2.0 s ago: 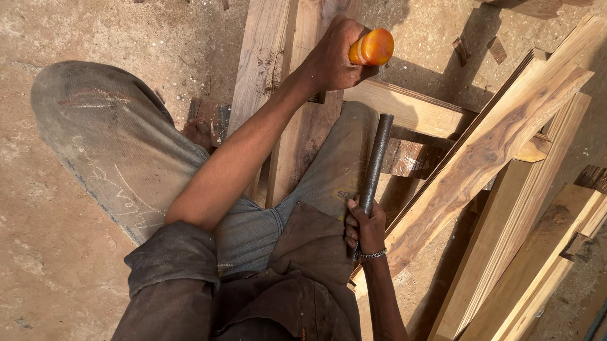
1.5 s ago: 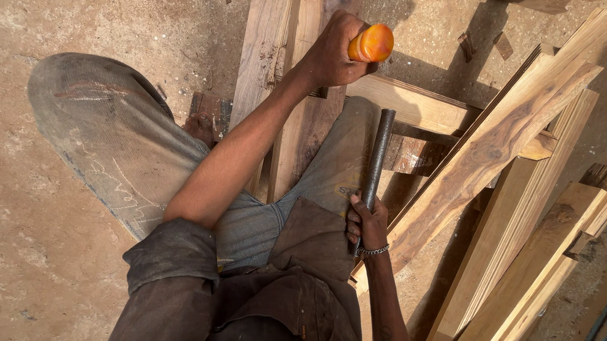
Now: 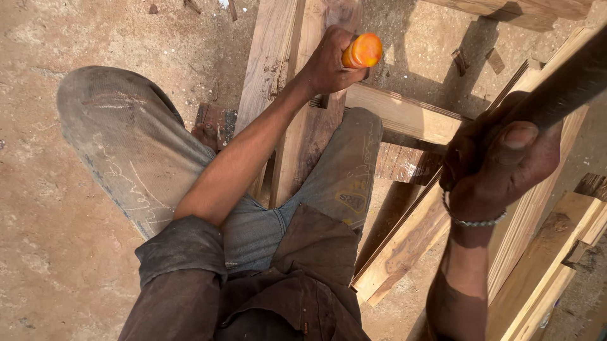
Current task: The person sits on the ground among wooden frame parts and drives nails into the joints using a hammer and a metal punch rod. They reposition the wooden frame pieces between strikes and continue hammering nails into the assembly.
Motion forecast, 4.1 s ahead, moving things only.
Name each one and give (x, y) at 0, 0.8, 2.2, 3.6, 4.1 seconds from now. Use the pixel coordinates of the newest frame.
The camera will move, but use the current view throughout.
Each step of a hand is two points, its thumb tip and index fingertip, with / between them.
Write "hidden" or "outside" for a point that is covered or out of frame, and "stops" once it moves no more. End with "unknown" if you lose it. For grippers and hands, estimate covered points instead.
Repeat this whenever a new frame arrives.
chisel with orange handle: (358, 54) (356, 43) (375, 55) (382, 50) (376, 43)
dark metal rod: (545, 99) (364, 173) (370, 169) (375, 173) (514, 149)
left hand: (363, 67)/(354, 52) (367, 67)/(358, 49) (382, 76)/(378, 53) (392, 67)/(382, 60) (389, 59)/(377, 53)
right hand: (488, 124)/(461, 126) (357, 189)/(353, 205) (368, 176)/(363, 190) (373, 181)/(368, 195) (493, 168)/(460, 158)

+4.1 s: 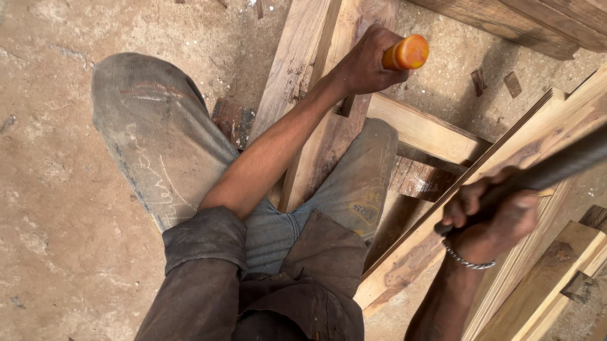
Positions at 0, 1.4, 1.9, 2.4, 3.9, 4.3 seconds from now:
chisel with orange handle: (401, 56) (387, 47) (380, 75) (367, 90) (383, 79) (384, 76)
dark metal rod: (536, 178) (462, 109) (384, 193) (386, 189) outside (438, 93)
left hand: (413, 73)/(401, 65) (400, 65)/(396, 38) (384, 93)/(382, 70) (377, 108)/(373, 83) (398, 92)/(389, 88) (399, 92)/(385, 89)
right hand: (513, 195)/(478, 180) (429, 160)/(442, 159) (360, 211)/(366, 219) (363, 208)/(370, 218) (534, 175)/(544, 186) (450, 160)/(458, 145)

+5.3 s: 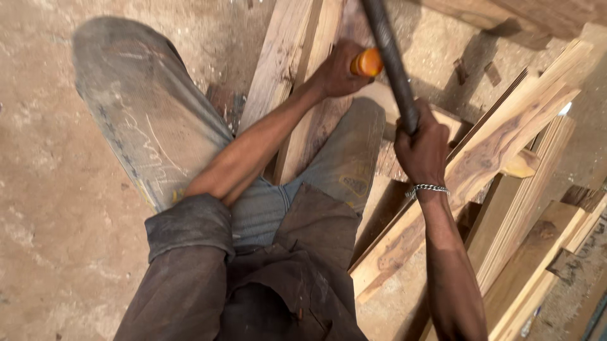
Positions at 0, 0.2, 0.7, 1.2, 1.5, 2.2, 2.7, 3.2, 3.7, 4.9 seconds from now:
chisel with orange handle: (363, 64) (356, 67) (331, 80) (349, 64) (338, 12) (360, 44) (372, 43) (368, 40) (365, 31) (368, 34)
dark metal rod: (394, 68) (560, 131) (382, 132) (356, 160) (351, 158) (365, 163) (369, 161) (378, 159) (398, 39) (485, 27)
left hand: (376, 81)/(367, 69) (373, 80)/(369, 58) (352, 84)/(338, 83) (359, 64)/(349, 70) (391, 34)/(356, 44) (381, 57)/(361, 55) (398, 55)/(380, 57) (392, 55)/(380, 56) (399, 40)/(385, 31) (389, 49)/(384, 22)
right hand: (406, 126)/(416, 111) (514, 116)/(515, 125) (358, 168)/(365, 171) (334, 180)/(338, 191) (328, 181)/(335, 193) (342, 179)/(348, 188) (348, 177)/(353, 184) (357, 177)/(362, 185) (435, 96)/(439, 90) (461, 92)/(480, 93)

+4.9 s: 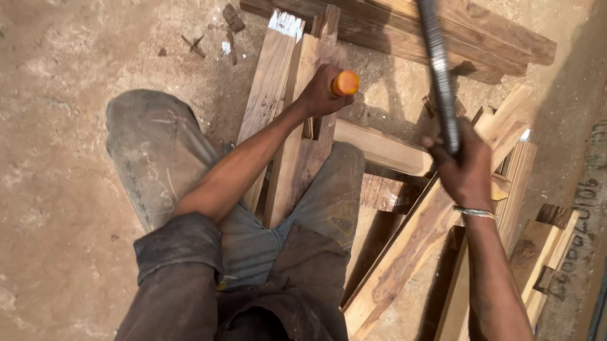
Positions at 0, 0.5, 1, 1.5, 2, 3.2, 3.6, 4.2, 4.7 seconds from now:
chisel with orange handle: (342, 85) (346, 88) (344, 95) (339, 101) (306, 91) (339, 100) (327, 107) (296, 82) (319, 70)
dark metal rod: (440, 81) (406, 102) (401, 95) (387, 122) (370, 207) (354, 199) (408, 136) (338, 101) (431, 121)
left hand: (362, 97)/(355, 75) (365, 100)/(359, 78) (362, 105)/(356, 88) (354, 109)/(352, 88) (328, 91)/(318, 94) (361, 111)/(339, 111) (348, 115)/(325, 114) (327, 101)/(322, 84) (341, 74)/(325, 65)
right hand: (428, 134)/(445, 135) (426, 156)/(436, 149) (395, 152)/(407, 146) (380, 170)/(385, 167) (344, 221)/(348, 233) (340, 217)/(340, 226) (397, 164)/(387, 171) (373, 143)/(376, 131) (395, 135)/(413, 131)

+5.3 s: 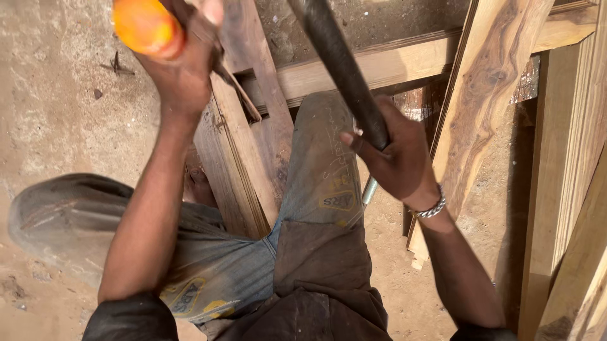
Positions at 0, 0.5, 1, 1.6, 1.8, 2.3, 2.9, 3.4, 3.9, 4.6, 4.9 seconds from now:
chisel with orange handle: (161, 36) (222, 82) (264, 111) (264, 103) (255, 99) (258, 87) (265, 75) (259, 72) (253, 74) (245, 91) (270, 59)
dark metal rod: (346, 76) (330, 146) (341, 135) (363, 99) (274, 88) (288, 89) (396, 89) (437, 90) (383, 85) (288, 86) (356, 127)
left hand: (212, 16)/(209, 35) (267, 69)/(236, 92) (296, 98)/(263, 114) (296, 93)/(267, 108) (283, 89)/(266, 99) (287, 80)/(277, 85) (295, 78)/(275, 81) (290, 79)/(274, 67) (282, 81)/(269, 62) (271, 84)/(255, 87) (289, 60)/(281, 67)
right hand: (345, 136)/(356, 125) (325, 185)/(332, 183) (332, 178)/(340, 178) (379, 162)/(363, 154) (332, 140)/(334, 126) (360, 125)/(350, 124) (356, 114)/(368, 113) (376, 93)/(384, 102) (349, 95)/(333, 86) (338, 132)/(339, 125) (324, 172)/(335, 177)

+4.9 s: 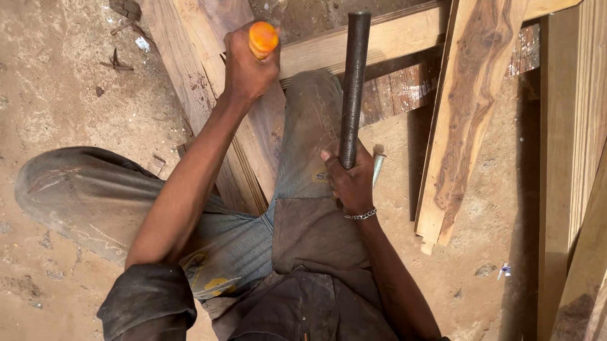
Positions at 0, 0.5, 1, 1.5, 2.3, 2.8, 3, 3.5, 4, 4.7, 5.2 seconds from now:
chisel with orange handle: (262, 42) (247, 48) (213, 45) (241, 54) (232, 59) (234, 54) (232, 55) (210, 58) (205, 76) (232, 40) (217, 44)
dark metal rod: (351, 104) (335, 118) (336, 121) (340, 117) (249, 52) (262, 48) (334, 33) (252, 41) (239, 68) (321, 127) (322, 119)
left hand: (280, 41)/(273, 49) (276, 44)/(256, 56) (259, 35)/(229, 61) (278, 49)/(245, 68) (268, 53)/(248, 62) (259, 54)/(247, 44) (263, 56)/(249, 55) (246, 62)/(235, 64) (239, 63)/(218, 41) (252, 19)/(242, 42) (246, 36)/(230, 45)
right hand: (322, 152)/(334, 156) (312, 158)/(324, 163) (316, 154)/(327, 158) (321, 151)/(332, 155) (305, 99)/(321, 92) (332, 74)/(324, 62) (314, 55)/(321, 34) (297, 73)/(292, 52) (303, 81)/(296, 73) (311, 168)/(323, 171) (305, 162)/(310, 165)

